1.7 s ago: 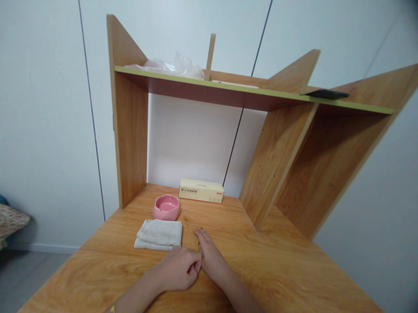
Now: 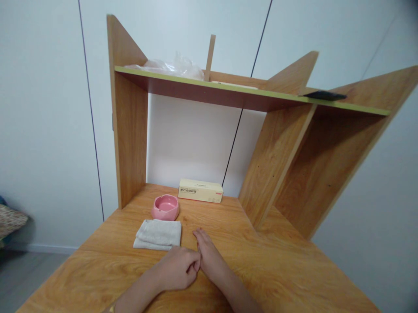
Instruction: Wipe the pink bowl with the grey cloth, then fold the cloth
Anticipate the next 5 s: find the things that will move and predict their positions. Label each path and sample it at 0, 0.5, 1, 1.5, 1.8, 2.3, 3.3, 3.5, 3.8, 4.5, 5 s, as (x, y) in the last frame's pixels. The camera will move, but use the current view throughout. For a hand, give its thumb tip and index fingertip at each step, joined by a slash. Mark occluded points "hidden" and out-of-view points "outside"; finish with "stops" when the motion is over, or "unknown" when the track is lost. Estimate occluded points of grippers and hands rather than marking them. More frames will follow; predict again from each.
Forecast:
pink bowl: (165, 208) (165, 208) (165, 208) (182, 209) (199, 216) (198, 226) stops
grey cloth: (158, 235) (158, 235) (158, 235) (158, 235) (158, 235) (158, 235) (225, 193) (238, 215) (234, 219) (202, 215) (208, 223)
left hand: (189, 270)/(195, 278) (190, 270)/(195, 279) (191, 271)/(192, 277) (189, 271)/(196, 278) (190, 272)/(196, 278) (189, 271)/(196, 278) (191, 269)/(195, 277) (190, 265)/(195, 273) (188, 260)/(193, 267) (183, 242)/(186, 247) (183, 241)/(185, 247)
right hand: (197, 252)/(192, 233) (176, 208)/(185, 203) (172, 208)/(172, 211) (187, 208)/(188, 209) (209, 214)/(208, 224) (207, 218)/(206, 217) (231, 197)/(232, 196) (245, 215)/(244, 217) (243, 216)/(243, 216) (206, 221)/(203, 219) (207, 221)/(212, 208)

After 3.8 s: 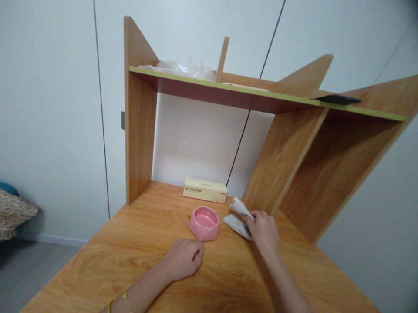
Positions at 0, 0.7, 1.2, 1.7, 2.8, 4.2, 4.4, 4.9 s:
grey cloth: (239, 219) (208, 214) (213, 222) (214, 227) (211, 224) (217, 234) (213, 238) (217, 233)
left hand: (194, 257)/(198, 264) (189, 239)/(192, 245) (188, 238)/(191, 244) (199, 230)/(185, 214) (198, 240)/(192, 223) (204, 238)/(188, 209) (208, 243)/(197, 216) (202, 249)/(198, 223)
right hand: (248, 217)/(248, 217) (211, 220)/(208, 217) (212, 220)/(217, 208) (216, 226)/(225, 210) (214, 224)/(224, 203) (219, 224)/(227, 207) (213, 225)/(221, 210) (215, 227)/(226, 209)

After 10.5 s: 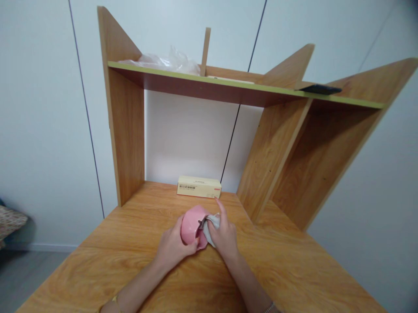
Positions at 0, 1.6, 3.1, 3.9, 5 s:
pink bowl: (195, 226) hidden hidden (189, 220) (212, 205)
grey cloth: (210, 229) (209, 230) (209, 229) (221, 234) (204, 245)
right hand: (210, 220)/(216, 201) (211, 220)/(221, 201) (210, 220)/(220, 201) (227, 226)/(227, 217) (222, 202)/(215, 202)

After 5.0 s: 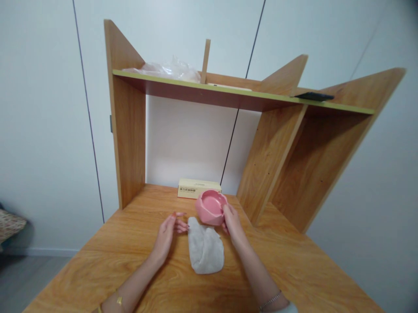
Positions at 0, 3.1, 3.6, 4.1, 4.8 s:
pink bowl: (212, 208) (231, 219) stops
grey cloth: (205, 248) (218, 271) (230, 289) (232, 284) (238, 286)
left hand: (177, 215)/(185, 217) (194, 267)/(194, 257) (184, 302)/(194, 272) (189, 258)/(193, 253) (214, 285)/(233, 287)
right hand: (221, 205)/(214, 205) (251, 264)/(254, 267) unknown

